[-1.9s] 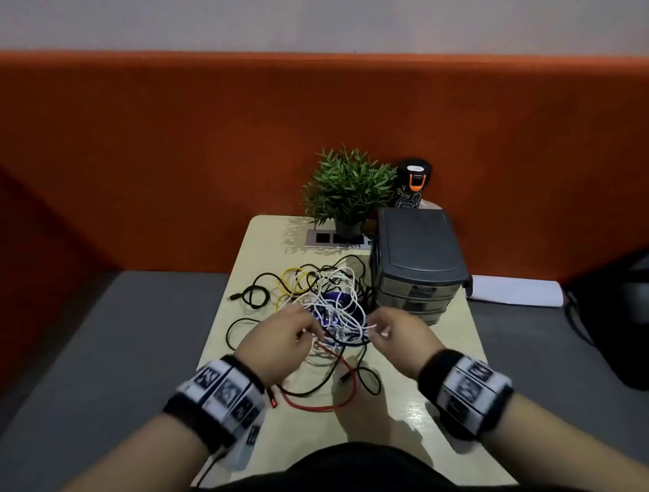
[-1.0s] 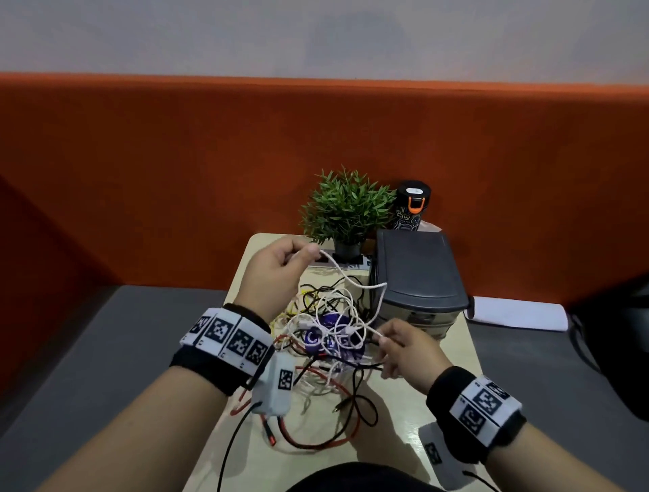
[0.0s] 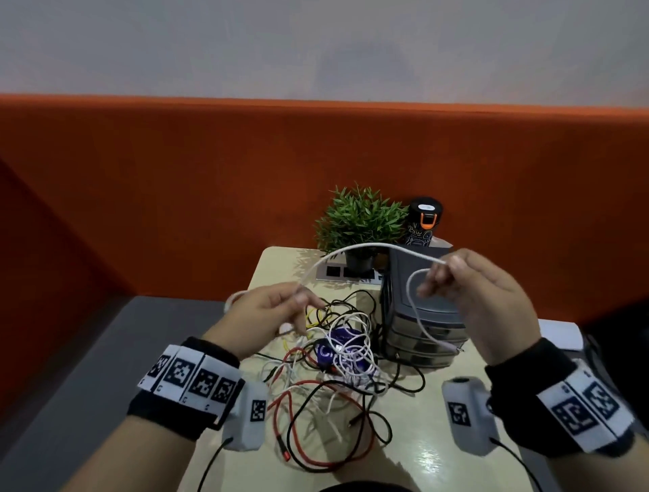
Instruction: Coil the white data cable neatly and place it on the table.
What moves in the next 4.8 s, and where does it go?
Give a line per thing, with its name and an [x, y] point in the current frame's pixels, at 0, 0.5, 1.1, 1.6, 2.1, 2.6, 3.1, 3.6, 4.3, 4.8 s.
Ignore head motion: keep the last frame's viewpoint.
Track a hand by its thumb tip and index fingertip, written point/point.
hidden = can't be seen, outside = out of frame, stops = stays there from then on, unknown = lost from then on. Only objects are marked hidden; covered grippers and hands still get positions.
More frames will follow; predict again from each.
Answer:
white data cable: [385, 249] [385, 317] [405, 297] [351, 286] [350, 275] [355, 286] [368, 276] [362, 279] [371, 273] [345, 287]
left hand: [307, 293]/[324, 307] [374, 315]/[383, 296] [357, 289]/[370, 307] [355, 261]/[368, 208] [345, 250]/[364, 209] [333, 293]/[374, 227] [359, 260]/[381, 260] [355, 270]/[377, 271] [362, 263]/[389, 276] [347, 250]/[358, 268]
right hand: [446, 259]/[439, 284] [385, 312]/[401, 277] [401, 299]/[411, 262] [361, 306]/[341, 292] [365, 319]/[347, 294] [377, 317]/[361, 301] [390, 291]/[382, 289] [357, 315]/[364, 323] [374, 274]/[356, 265] [332, 357]/[325, 356]

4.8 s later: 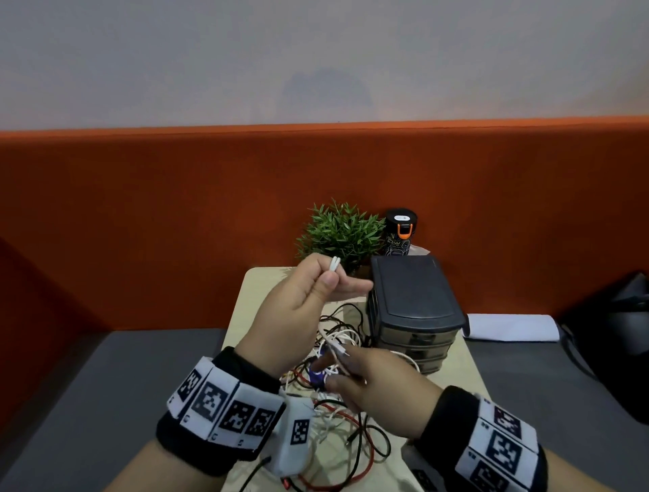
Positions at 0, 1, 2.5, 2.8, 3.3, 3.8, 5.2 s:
white data cable: [333, 304] [309, 289] [320, 288] [340, 306] [375, 275] [371, 272] [349, 273]
left hand: [332, 268]/[343, 285] [283, 245]/[300, 255] [324, 266]/[339, 250] [339, 296]/[356, 284] [325, 291]/[331, 310] [299, 265]/[309, 293] [335, 262]/[366, 267]
right hand: [325, 375]/[318, 374] [340, 352]/[324, 340] [328, 367]/[320, 372] [392, 329]/[361, 352] [445, 255]/[409, 255] [416, 255]/[407, 253] [335, 306]/[320, 306]

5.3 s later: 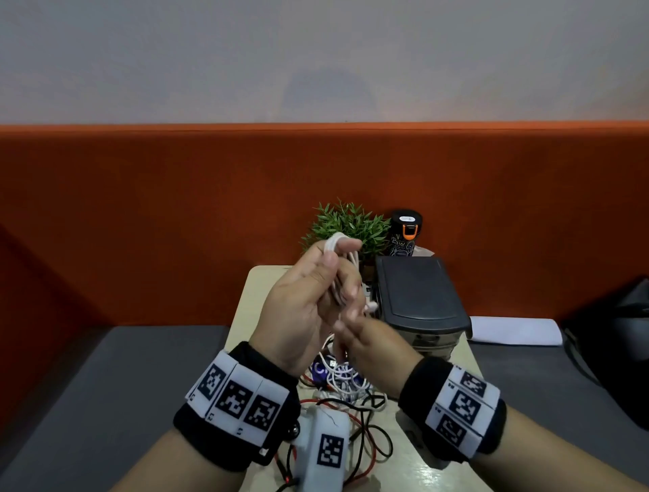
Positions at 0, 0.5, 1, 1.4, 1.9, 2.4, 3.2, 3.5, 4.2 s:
white data cable: [345, 269] [358, 296] [369, 296] [352, 291] [363, 291] [364, 300] [369, 282] [355, 292] [369, 285]
left hand: [336, 251]/[362, 249] [348, 279]/[367, 300] [356, 285]/[369, 305] [332, 276]/[345, 296] [346, 275]/[352, 297] [349, 281]/[347, 299] [350, 271]/[349, 280] [337, 273]/[334, 280] [350, 271]/[360, 289]
right hand: [325, 324]/[325, 349] [369, 292]/[363, 289] [371, 270]/[377, 300] [384, 277]/[363, 282] [383, 284]/[358, 284] [366, 296]/[353, 282] [362, 291]/[369, 285] [372, 303]/[360, 280] [371, 291]/[385, 296]

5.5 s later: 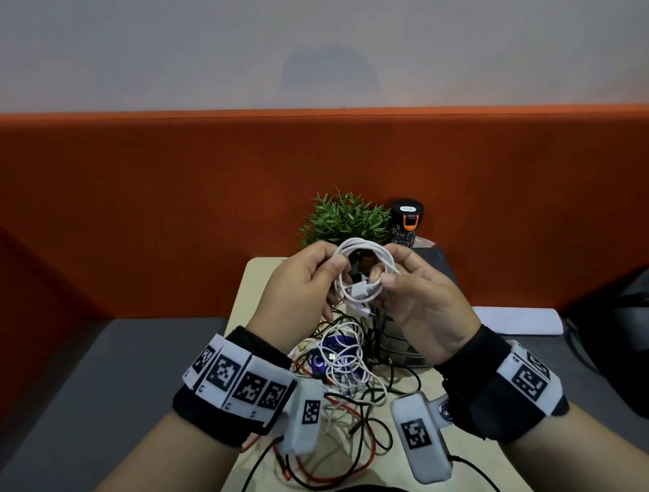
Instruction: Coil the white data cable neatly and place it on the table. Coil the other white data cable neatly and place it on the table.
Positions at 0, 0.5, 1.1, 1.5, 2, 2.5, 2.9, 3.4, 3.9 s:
white data cable: [363, 271] [356, 280] [367, 281] [375, 274] [371, 267] [357, 291] [351, 328] [459, 399] [428, 408]
left hand: [338, 256]/[349, 272] [332, 269]/[342, 280] [351, 271]/[360, 276] [360, 299]/[361, 259] [334, 284]/[326, 282] [325, 276]/[326, 272] [331, 309]/[329, 303] [378, 372]/[389, 359] [353, 362]/[366, 360]
right hand: [381, 279]/[377, 250] [357, 296]/[358, 273] [346, 302]/[351, 297] [358, 289]/[373, 289] [386, 265]/[381, 279] [374, 290]/[365, 278] [372, 338]/[362, 327] [472, 420]/[466, 409] [441, 434]/[434, 431]

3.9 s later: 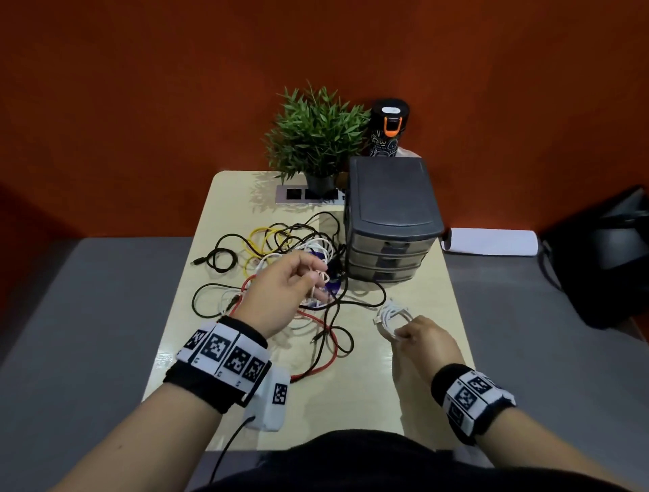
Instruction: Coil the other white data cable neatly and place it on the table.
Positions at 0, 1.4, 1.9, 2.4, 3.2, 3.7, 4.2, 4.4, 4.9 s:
white data cable: [392, 318] [373, 315] [373, 315] [373, 315] [373, 315] [373, 315] [373, 315] hidden hidden
white data cable: [318, 284] [368, 194] [327, 190] [313, 191] [289, 185] [351, 178] [331, 165] [320, 169] [243, 126]
left hand: [311, 273]/[324, 271] [296, 222]/[300, 211] [306, 178]/[312, 185] [295, 133]/[311, 167] [290, 179]/[318, 111] [313, 156]/[351, 195] [301, 153]/[348, 166] [291, 144]/[342, 153] [213, 71]/[263, 101]
right hand: [400, 340]/[394, 337] [363, 201]/[357, 163] [386, 240]/[372, 198] [319, 210]/[338, 145] [289, 226]/[304, 236] [323, 154]/[328, 147] [341, 121]/[327, 120] [328, 129]/[307, 141] [257, 206]/[237, 233]

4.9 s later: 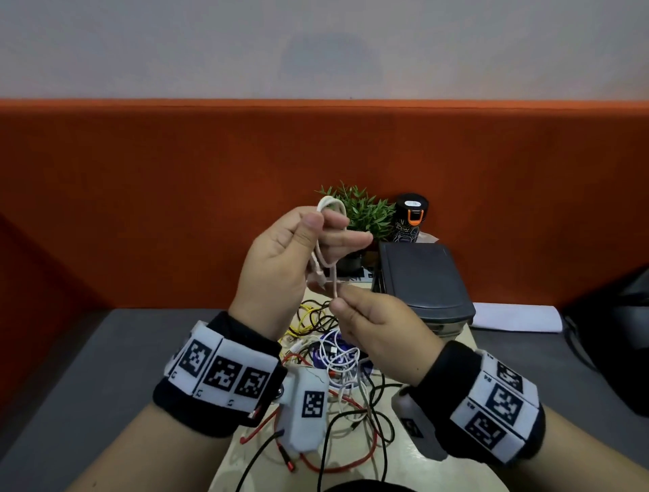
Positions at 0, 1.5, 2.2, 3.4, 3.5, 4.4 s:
white data cable: [329, 243] [364, 282] [325, 250] [372, 292] [371, 289] [353, 262]
left hand: [316, 211]/[346, 227] [349, 264]/[347, 298] [322, 233]/[338, 247] [361, 274]/[362, 304] [354, 270]/[357, 299] [317, 244]/[329, 271]
right hand: [326, 300]/[322, 330] [352, 289]/[357, 292] [339, 323]/[341, 339] [384, 273]/[356, 251] [392, 286]/[359, 250] [407, 263]/[383, 258]

